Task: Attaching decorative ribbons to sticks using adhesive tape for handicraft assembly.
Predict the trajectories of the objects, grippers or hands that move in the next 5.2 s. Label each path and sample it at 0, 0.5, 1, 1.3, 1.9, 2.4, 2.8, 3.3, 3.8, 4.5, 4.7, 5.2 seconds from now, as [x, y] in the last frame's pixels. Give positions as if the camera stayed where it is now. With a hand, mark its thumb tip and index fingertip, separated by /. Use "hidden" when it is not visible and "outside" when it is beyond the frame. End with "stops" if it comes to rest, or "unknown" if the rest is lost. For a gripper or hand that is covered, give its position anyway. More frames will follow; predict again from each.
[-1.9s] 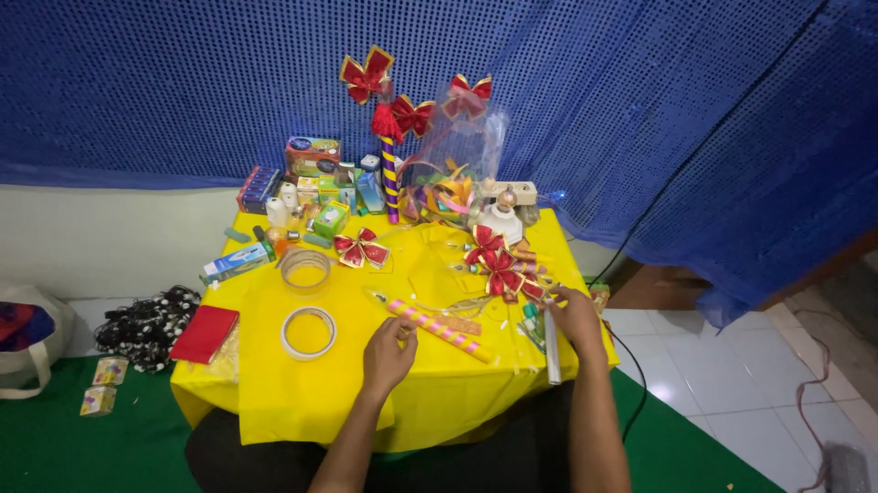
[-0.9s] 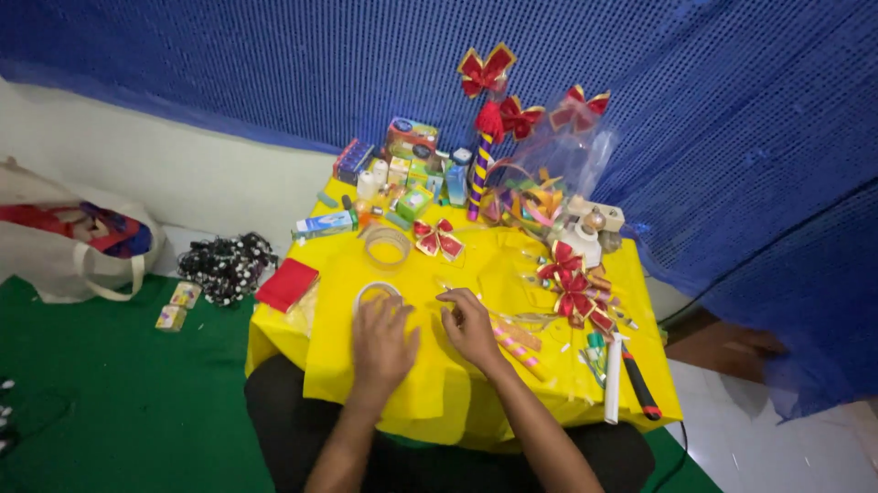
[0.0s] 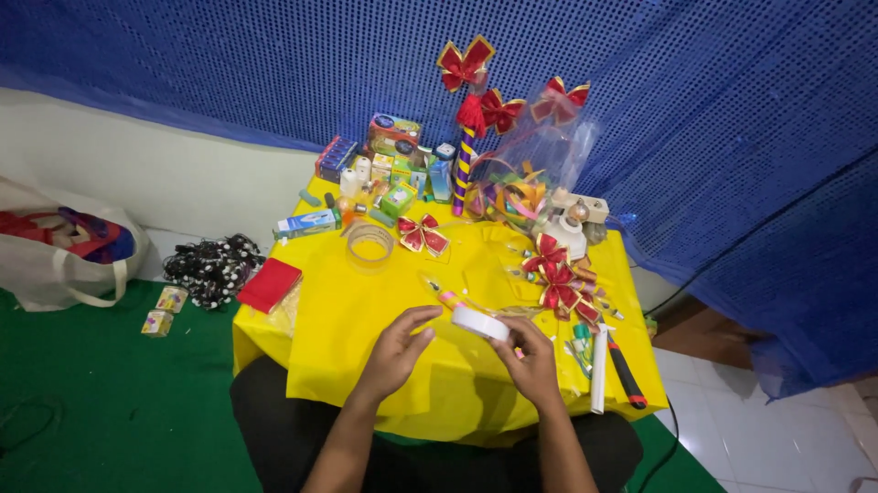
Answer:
white tape roll: [480, 323] [467, 329] [470, 332] [469, 332] [470, 329] [472, 329] [466, 340] [479, 368] [474, 359] [470, 341] [469, 335] [461, 321]
left hand: [431, 335]/[442, 314] [454, 353]/[448, 325] [456, 358]/[445, 339] [450, 354]/[444, 342] [457, 352]/[445, 335] [448, 340]/[446, 332] [455, 357]/[449, 336] [460, 366]/[480, 372] [466, 366]/[468, 382] [462, 359]/[476, 359] [462, 360]/[475, 356] [452, 346]/[470, 336]
right hand: [494, 343]/[496, 324] [474, 361]/[485, 340] [473, 368]/[484, 352] [472, 368]/[484, 353] [474, 364]/[484, 349] [473, 362]/[483, 346] [479, 372]/[482, 352] [499, 370]/[489, 346] [498, 366]/[489, 339] [618, 362]/[630, 353] [619, 361]/[629, 356] [615, 352]/[614, 333]

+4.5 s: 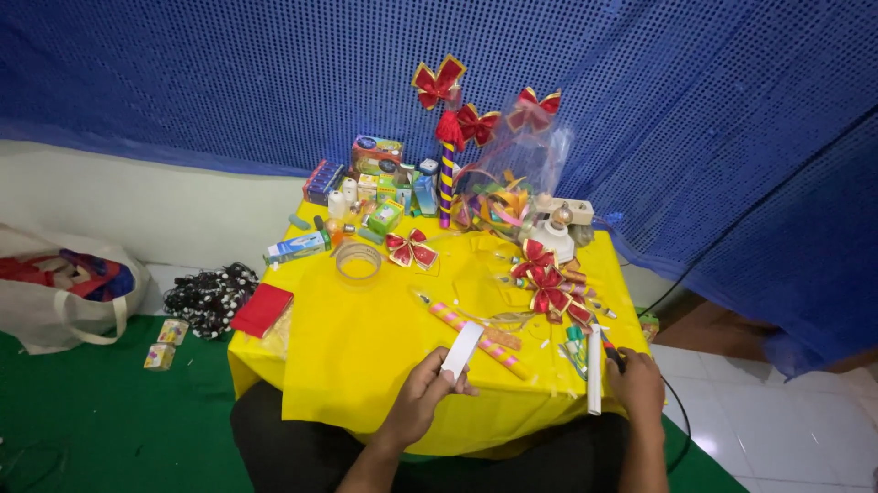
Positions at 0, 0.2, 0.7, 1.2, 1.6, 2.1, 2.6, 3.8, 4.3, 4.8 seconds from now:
white tape roll: [461, 352] [460, 346] [451, 334] [435, 326] [439, 330] [440, 331] [436, 337] [441, 342] [442, 341] [433, 338]
knife with black and red handle: [615, 356] [615, 355] [610, 350] [524, 357] [513, 374] [514, 376] [512, 380] [494, 375] [487, 374] [496, 373]
left hand: [452, 370]/[466, 369] [452, 371]/[465, 367] [441, 358]/[459, 347] [433, 354]/[443, 341] [429, 351]/[445, 344] [441, 363]/[448, 346] [444, 375]/[450, 355] [448, 378]/[458, 358] [448, 377]/[458, 358] [440, 373]/[448, 353]
right hand: [612, 364]/[623, 354] [612, 363]/[622, 357] [604, 354]/[603, 335] [523, 374]/[522, 348] [513, 390]/[512, 366] [522, 395]/[518, 374] [520, 398]/[516, 376] [500, 392]/[495, 372] [493, 390]/[489, 372] [500, 389]/[497, 370]

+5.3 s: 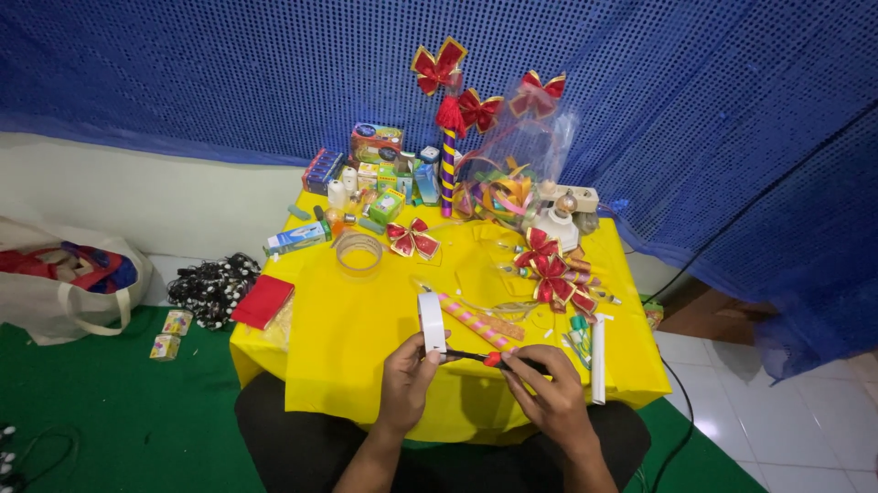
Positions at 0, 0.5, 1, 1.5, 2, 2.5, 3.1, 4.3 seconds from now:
white tape roll: [431, 325] [398, 310] [375, 311] [379, 323] stops
knife with black and red handle: [502, 360] [601, 334] [640, 337] [630, 338] [629, 350] stops
short orange ribbon strip: [503, 327] [503, 327] [503, 327] [503, 327] [503, 327] [501, 328] [485, 323] [460, 323]
small piece of white tape: hidden hidden hidden hidden [464, 328] [459, 328] [455, 327] [445, 330]
left hand: [438, 358]/[447, 337] [412, 335]/[416, 315] [407, 334]/[393, 317] [419, 336]/[416, 320] [462, 335]/[464, 327] [457, 332]/[461, 326] [456, 329]/[460, 327] [443, 328]/[463, 323]
right hand: [506, 375]/[505, 355] [593, 344]/[609, 326] [635, 345]/[646, 338] [624, 342]/[643, 340] [521, 331]/[519, 323] [519, 340]/[523, 333] [498, 324]/[503, 322] [461, 341]/[471, 330]

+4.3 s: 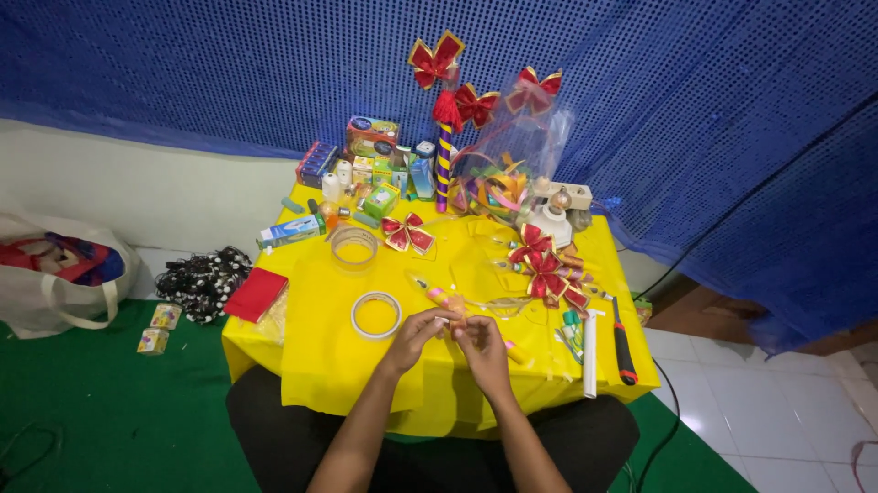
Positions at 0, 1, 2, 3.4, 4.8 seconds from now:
right hand: [456, 333]/[466, 322] [470, 326]/[470, 322] [455, 336]/[460, 325] [549, 302]/[549, 308] [487, 327]/[484, 329]

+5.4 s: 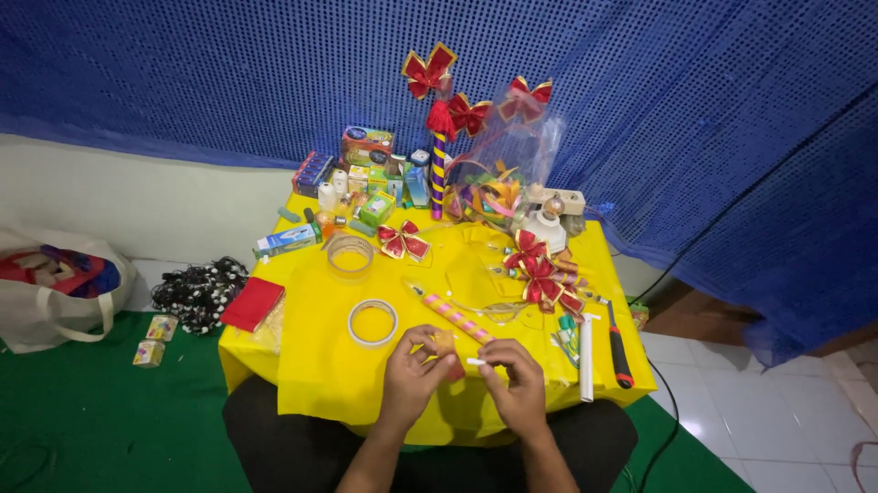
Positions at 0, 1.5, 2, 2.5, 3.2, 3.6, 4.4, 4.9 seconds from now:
short orange ribbon strip: [449, 356] [450, 395] [450, 396] [450, 395] [452, 389] [454, 385] [457, 380] [457, 388]
small piece of white tape: [476, 362] [457, 368] [456, 367] [455, 366] [456, 368] [457, 368] [456, 370] hidden
left hand: [450, 363]/[432, 353] [454, 384]/[443, 374] [454, 385]/[442, 377] [453, 385]/[441, 375] [451, 376]/[442, 379] [450, 373]/[438, 379] [454, 378]/[437, 376] [458, 374]/[437, 370]
right hand: [480, 368]/[482, 363] [461, 376]/[467, 368] [461, 375]/[466, 366] [460, 373]/[465, 365] [461, 374]/[467, 367] [461, 381]/[472, 362] [464, 377]/[463, 375] [468, 375]/[467, 373]

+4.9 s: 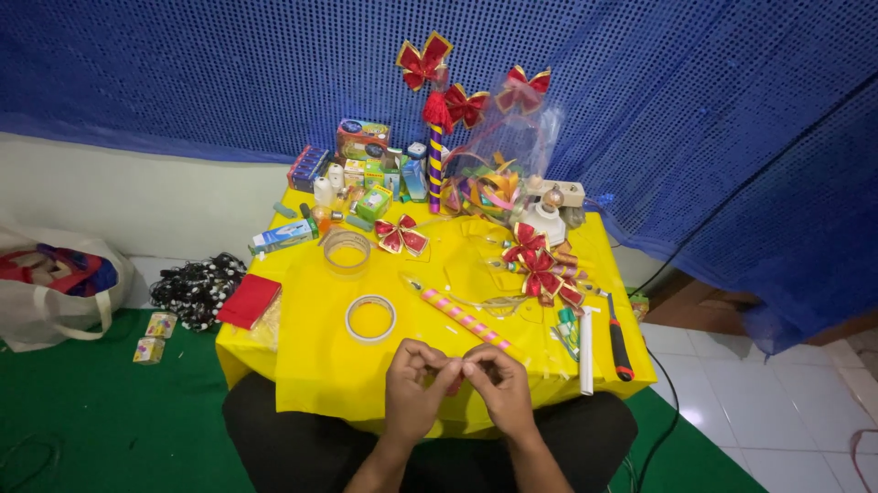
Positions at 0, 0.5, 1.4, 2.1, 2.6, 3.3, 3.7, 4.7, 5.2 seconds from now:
short orange ribbon strip: [456, 381] [441, 357] [442, 349] [443, 347] [439, 348] [441, 346] [437, 346] stops
left hand: [456, 368]/[436, 363] [442, 329]/[427, 329] stops
right hand: [466, 368]/[466, 366] [453, 332]/[450, 332] [454, 327]/[451, 327] [454, 327]/[451, 327] stops

